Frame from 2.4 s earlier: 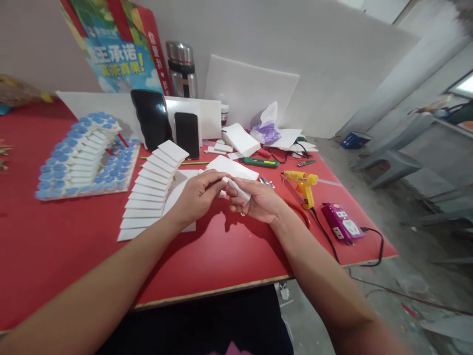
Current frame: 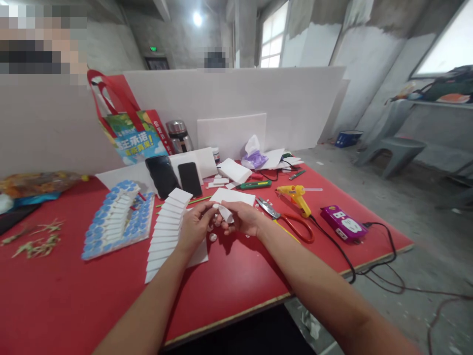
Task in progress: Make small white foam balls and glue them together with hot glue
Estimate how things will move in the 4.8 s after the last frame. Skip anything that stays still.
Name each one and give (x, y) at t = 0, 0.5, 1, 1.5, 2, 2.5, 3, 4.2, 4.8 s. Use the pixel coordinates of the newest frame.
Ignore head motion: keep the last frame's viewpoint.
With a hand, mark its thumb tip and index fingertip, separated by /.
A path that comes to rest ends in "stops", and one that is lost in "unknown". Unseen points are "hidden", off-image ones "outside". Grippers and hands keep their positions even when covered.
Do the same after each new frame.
left hand: (218, 207)/(219, 204) (218, 207)/(219, 206) (221, 209)/(219, 209) (221, 208)/(217, 209) (224, 207)/(220, 208) (223, 214)/(222, 210) (227, 212)/(220, 211) (220, 209)/(217, 207) (223, 211)/(220, 208)
right hand: (219, 201)/(216, 212) (214, 209)/(217, 213) (222, 211)/(225, 215) (221, 210)/(224, 216) (221, 210)/(226, 215) (222, 212)/(225, 216) (224, 214)/(227, 218) (214, 208)/(219, 218) (221, 204)/(221, 211)

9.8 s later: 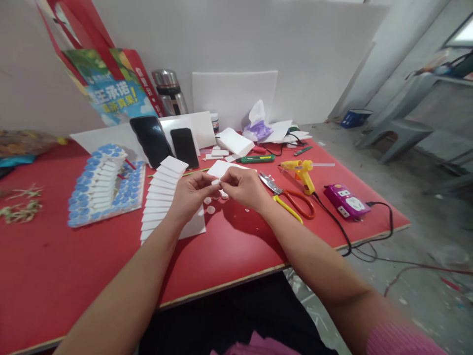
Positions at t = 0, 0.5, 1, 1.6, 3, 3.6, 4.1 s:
left hand: (226, 185)/(219, 182) (226, 192)/(215, 187) (227, 187)/(226, 183) (221, 182)/(220, 185) (214, 182)/(215, 180) (216, 187)/(220, 187) (217, 189)/(220, 189)
right hand: (222, 185)/(225, 188) (221, 188)/(223, 191) (220, 185)/(226, 187) (221, 164)/(225, 182) (227, 181)/(224, 177) (222, 187)/(225, 190) (225, 188)/(227, 189)

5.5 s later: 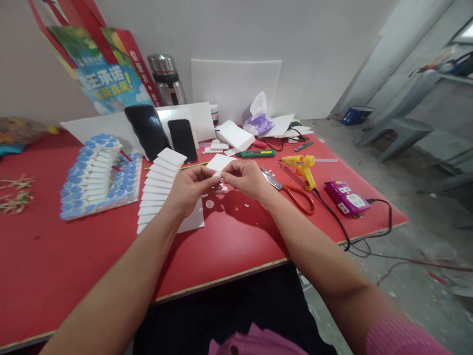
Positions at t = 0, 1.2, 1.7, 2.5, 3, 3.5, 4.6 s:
small white foam piece: (217, 176) (212, 173) (216, 176) (214, 172) (210, 170) (207, 169) (205, 167)
yellow hot glue gun: (302, 165) (302, 165) (302, 165) (302, 165) (302, 165) (301, 161) (241, 171)
left hand: (226, 179)/(219, 177) (216, 173)/(213, 176) (227, 177)/(220, 176) (224, 176)/(215, 172) (212, 170)/(209, 177) stops
right hand: (219, 175)/(226, 181) (217, 175)/(218, 175) (220, 173)/(224, 178) (220, 171)/(221, 177) (297, 174)/(304, 177) (291, 168)/(295, 174) (232, 180)/(235, 190)

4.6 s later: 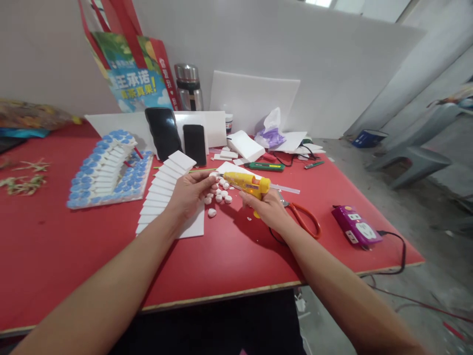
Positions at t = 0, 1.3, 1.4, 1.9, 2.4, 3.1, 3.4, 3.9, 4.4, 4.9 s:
yellow hot glue gun: (250, 184) (251, 185) (251, 184) (250, 185) (251, 185) (252, 185) (253, 184) (287, 171) (306, 180) (306, 181)
right hand: (240, 192)/(241, 202) (239, 191)/(234, 186) (240, 191)/(235, 188) (238, 192)/(232, 189) (239, 192)/(236, 193) (240, 192)/(236, 190) (241, 190)/(237, 189) (277, 179)/(283, 190) (297, 186)/(309, 196) (304, 198)/(315, 201)

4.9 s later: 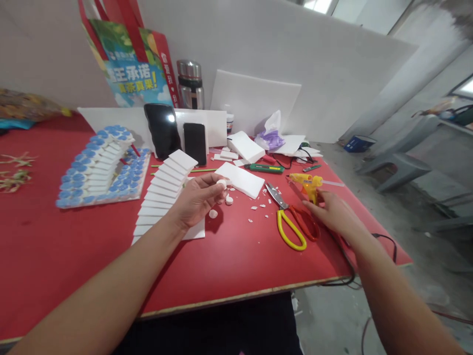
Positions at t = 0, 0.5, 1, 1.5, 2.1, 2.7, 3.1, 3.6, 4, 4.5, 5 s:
left hand: (228, 185)/(225, 185) (228, 184)/(222, 181) (234, 184)/(223, 185) (235, 186)/(226, 186) (238, 185)/(226, 186) (237, 189)/(224, 184) (240, 190)/(226, 186) (240, 189)/(225, 184) (238, 190)/(228, 185) (236, 187)/(226, 188) (236, 191)/(223, 185)
right hand: (304, 201)/(314, 203) (235, 189)/(222, 174) (237, 191)/(225, 179) (240, 190)/(229, 183) (239, 193)/(227, 185) (239, 194)/(227, 183) (240, 193)/(230, 187) (240, 195)/(233, 189) (239, 198)/(233, 194) (234, 201)/(232, 194) (239, 191)/(241, 197)

